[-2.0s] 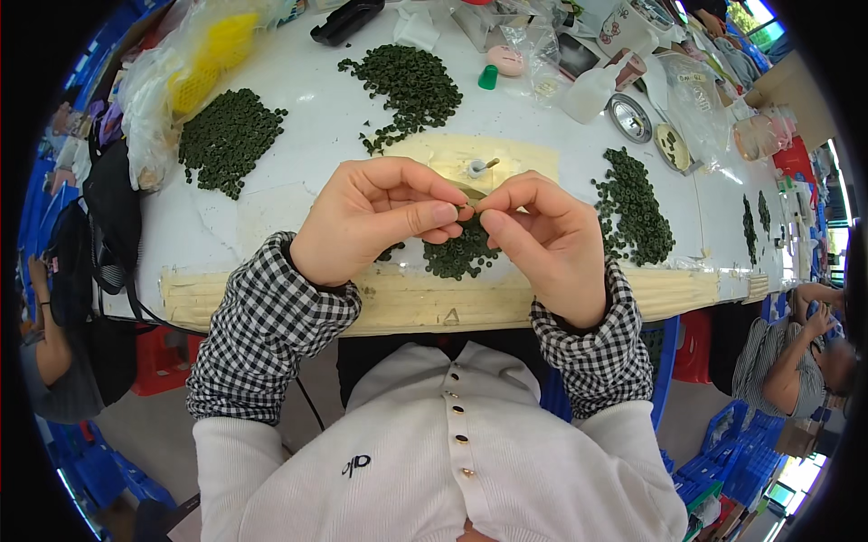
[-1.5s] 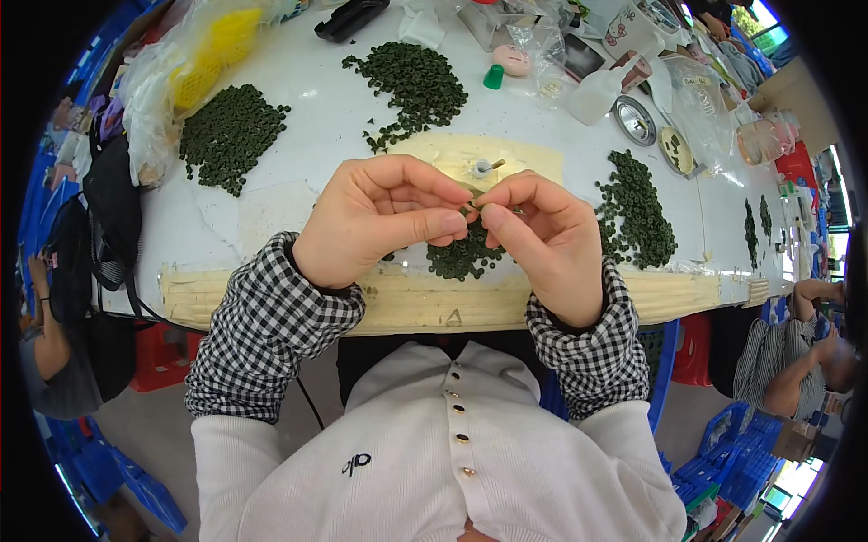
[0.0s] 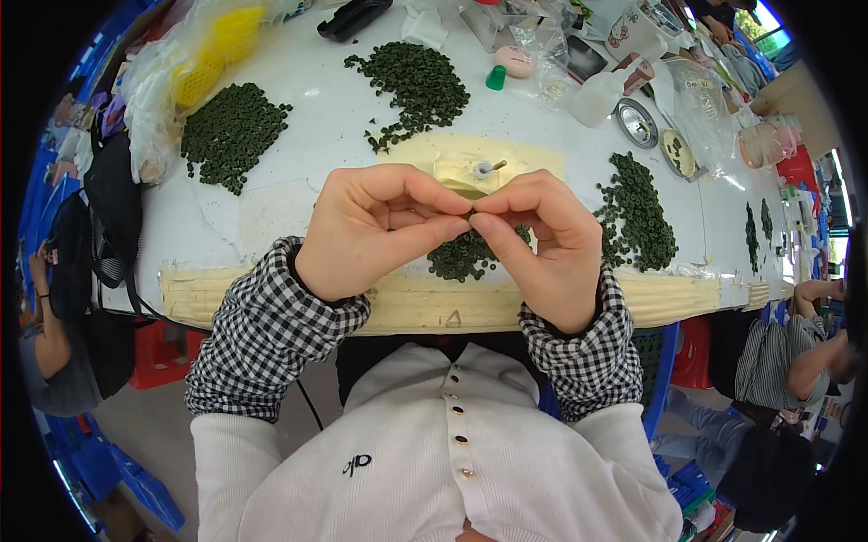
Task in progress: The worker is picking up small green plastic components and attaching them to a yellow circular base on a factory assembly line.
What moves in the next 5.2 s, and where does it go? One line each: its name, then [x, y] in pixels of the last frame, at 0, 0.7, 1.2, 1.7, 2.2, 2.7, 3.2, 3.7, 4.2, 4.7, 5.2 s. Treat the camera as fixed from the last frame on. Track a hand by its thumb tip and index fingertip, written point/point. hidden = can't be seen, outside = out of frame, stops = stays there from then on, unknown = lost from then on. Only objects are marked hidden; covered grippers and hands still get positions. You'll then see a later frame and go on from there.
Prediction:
small green plastic piece: [471, 213] [469, 218] [469, 217] [470, 217] [467, 216] [384, 219] hidden hidden hidden hidden hidden
left hand: [452, 228]/[461, 211] [453, 213]/[461, 217] [452, 214]/[463, 216] [448, 228]/[460, 216] [443, 224]/[453, 213] [372, 222]/[370, 214] [370, 168]/[368, 157] [414, 184]/[420, 177] [446, 230]/[457, 213] [447, 230]/[460, 214] [448, 218]/[462, 212]
right hand: [481, 220]/[483, 205] [474, 228]/[487, 211] [479, 224]/[490, 212] [480, 226]/[484, 207] [481, 223]/[487, 208] [477, 248]/[480, 239] [482, 244]/[480, 231] [484, 246]/[485, 233] [494, 240]/[488, 222] [490, 235]/[486, 218] [481, 229]/[487, 212]

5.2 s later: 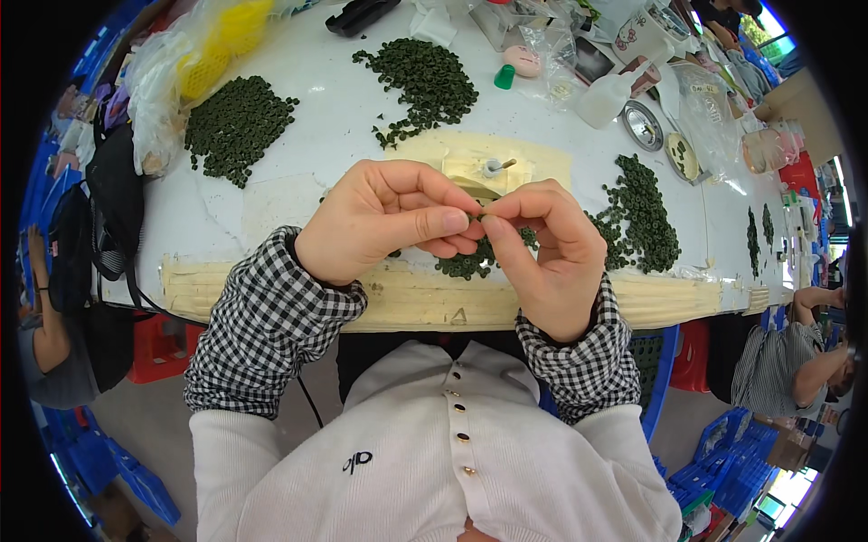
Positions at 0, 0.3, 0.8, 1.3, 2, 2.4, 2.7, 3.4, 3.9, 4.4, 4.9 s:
small green plastic piece: [479, 217] [476, 219] [475, 216] [476, 223] [476, 224] [473, 223] [474, 220] [476, 226] [475, 237] [381, 214] hidden
left hand: [455, 215]/[468, 210] [455, 213]/[470, 214] [456, 210]/[468, 212] [460, 221]/[468, 214] [462, 222]/[476, 221] [457, 220]/[463, 226] [453, 224]/[462, 219] [450, 235]/[462, 221] [446, 235]/[462, 222] [368, 218]/[366, 212] [379, 147]/[379, 135]
right hand: [487, 226]/[494, 210] [486, 226]/[493, 209] [486, 225]/[495, 210] [484, 236]/[488, 219] [480, 230]/[489, 213] [477, 232]/[488, 219] [486, 229]/[488, 214] [485, 234]/[491, 216] [484, 238]/[487, 221] [477, 251]/[481, 239] [486, 243]/[486, 232]

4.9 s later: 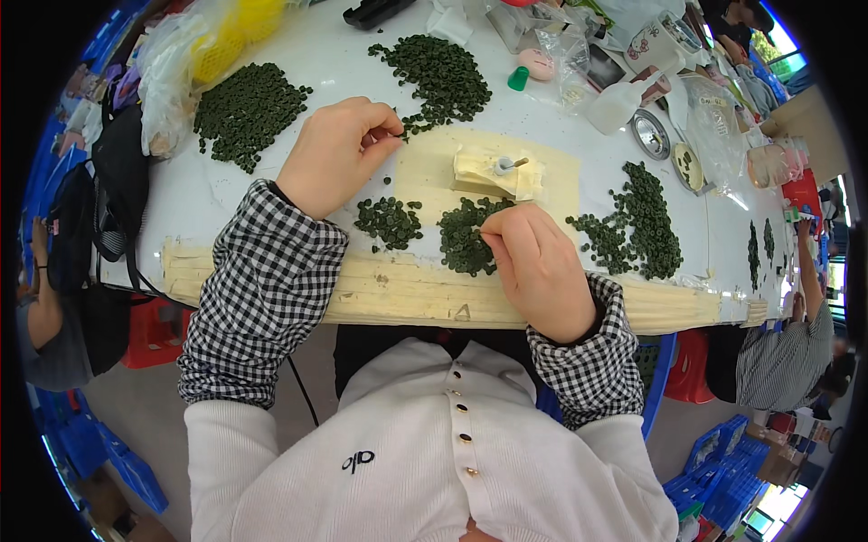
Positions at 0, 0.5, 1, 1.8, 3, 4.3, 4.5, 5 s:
small green plastic piece: hidden hidden hidden [482, 202] [482, 212] [471, 219] [471, 225] [471, 217]
left hand: [390, 140]/[391, 128] [392, 141]/[384, 137] [425, 166]/[425, 157] [454, 207]/[464, 193] [453, 223]/[466, 200] [456, 228]/[463, 210] [455, 234]/[467, 213] [452, 218]/[464, 217]
right hand: [493, 241]/[493, 229] [496, 248]/[494, 234] [500, 249]/[495, 231] [502, 225]/[502, 209] [493, 224]/[497, 209] [487, 230]/[488, 213] [481, 236]/[487, 220] [483, 223]/[492, 210]

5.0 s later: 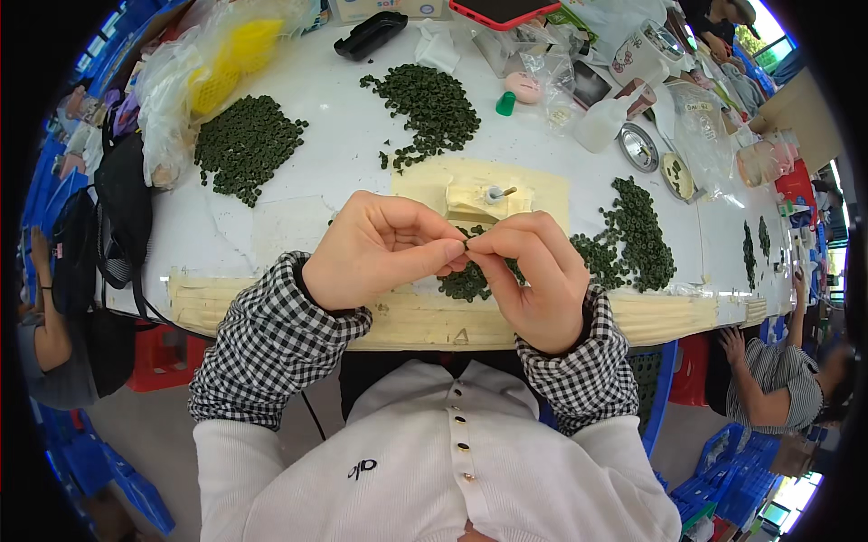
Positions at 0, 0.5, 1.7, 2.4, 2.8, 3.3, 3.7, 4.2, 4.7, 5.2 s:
small green plastic piece: [465, 247] [465, 249] [433, 245] hidden hidden hidden hidden hidden hidden hidden
left hand: [447, 248]/[459, 246] [450, 249]/[459, 245] [420, 251]/[424, 245] [366, 195]/[364, 187] [381, 217]/[379, 208] [401, 169]/[396, 162] [446, 230]/[455, 226] [446, 237]/[459, 228] [449, 237]/[460, 226] [449, 249]/[456, 232]
right hand: [477, 252]/[484, 240] [476, 255]/[481, 239] [478, 259]/[479, 246] [468, 280]/[477, 270] [473, 274]/[482, 269] [492, 271]/[487, 256] [496, 262]/[494, 247] [489, 259]/[485, 242] [490, 253]/[486, 237] [478, 250]/[478, 236]

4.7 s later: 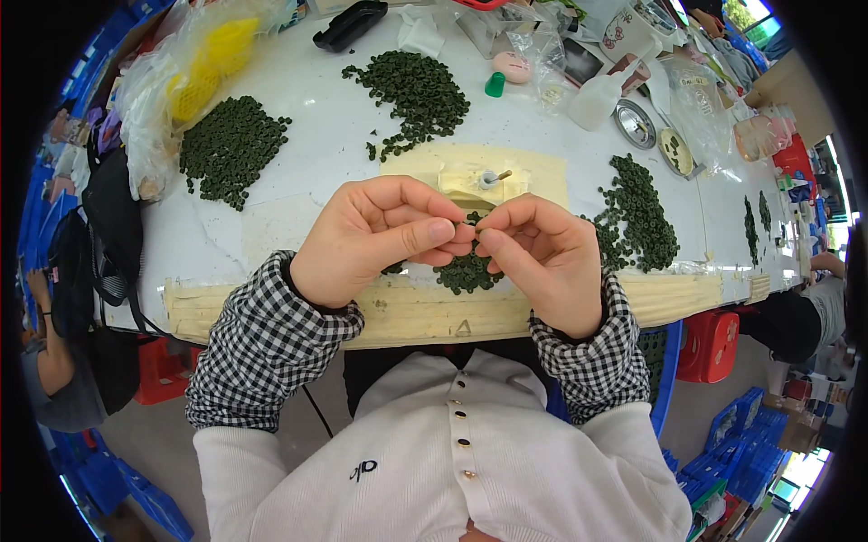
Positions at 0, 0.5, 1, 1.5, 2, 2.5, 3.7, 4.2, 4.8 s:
small green plastic piece: [477, 232] [460, 232] [457, 229] [461, 245] [461, 246] [460, 244] [416, 233] hidden hidden
left hand: [442, 227]/[453, 214] [443, 240]/[449, 221] [441, 238]/[447, 223] [444, 247]/[454, 236] [444, 241]/[454, 244] [443, 244]/[450, 246] [401, 238]/[404, 232] [360, 180]/[361, 172] [392, 156]/[381, 154]
right hand: [486, 241]/[482, 224] [474, 238]/[473, 224] [472, 241]/[472, 224] [471, 255]/[473, 240] [464, 253]/[474, 235] [465, 254]/[473, 236] [482, 254]/[482, 237] [470, 263]/[477, 256] [491, 247]/[495, 245]

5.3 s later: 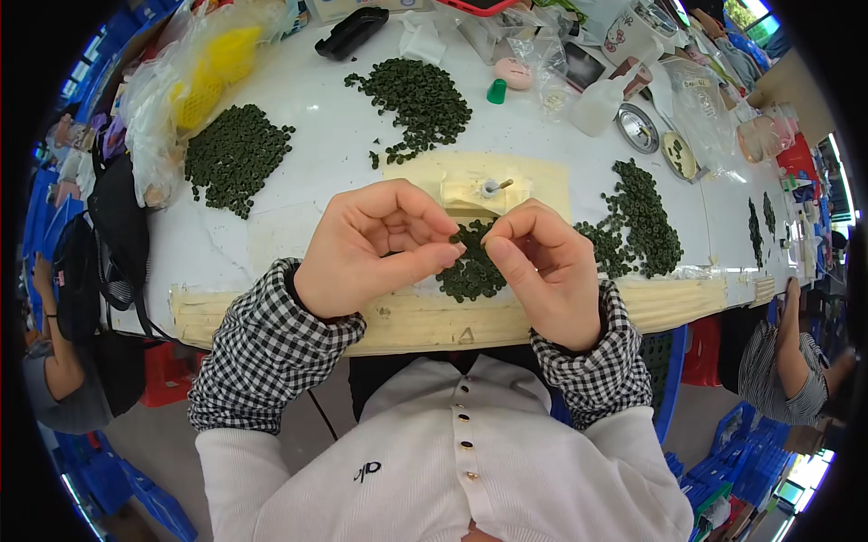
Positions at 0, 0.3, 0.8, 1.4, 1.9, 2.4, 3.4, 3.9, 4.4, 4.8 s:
small green plastic piece: [458, 244] [462, 251] [462, 251] [471, 244] [467, 248] [467, 267] [462, 259] [466, 258] [467, 255] [391, 238]
left hand: [445, 256]/[449, 235] [442, 261]/[446, 244] [451, 262]/[458, 242] [452, 260]/[458, 238] [452, 253]/[451, 243] [450, 263]/[455, 260] [448, 259]/[455, 263] [449, 261]/[459, 257] [448, 265]/[455, 253] [377, 245]/[375, 241]
right hand: [489, 248]/[491, 244] [483, 250]/[484, 243] [473, 256]/[478, 248] [479, 246]/[480, 242] [478, 253]/[480, 244] [473, 276]/[477, 260] [470, 274]/[477, 255] [482, 264]/[478, 249] [480, 261]/[478, 245] [458, 274]/[466, 264]

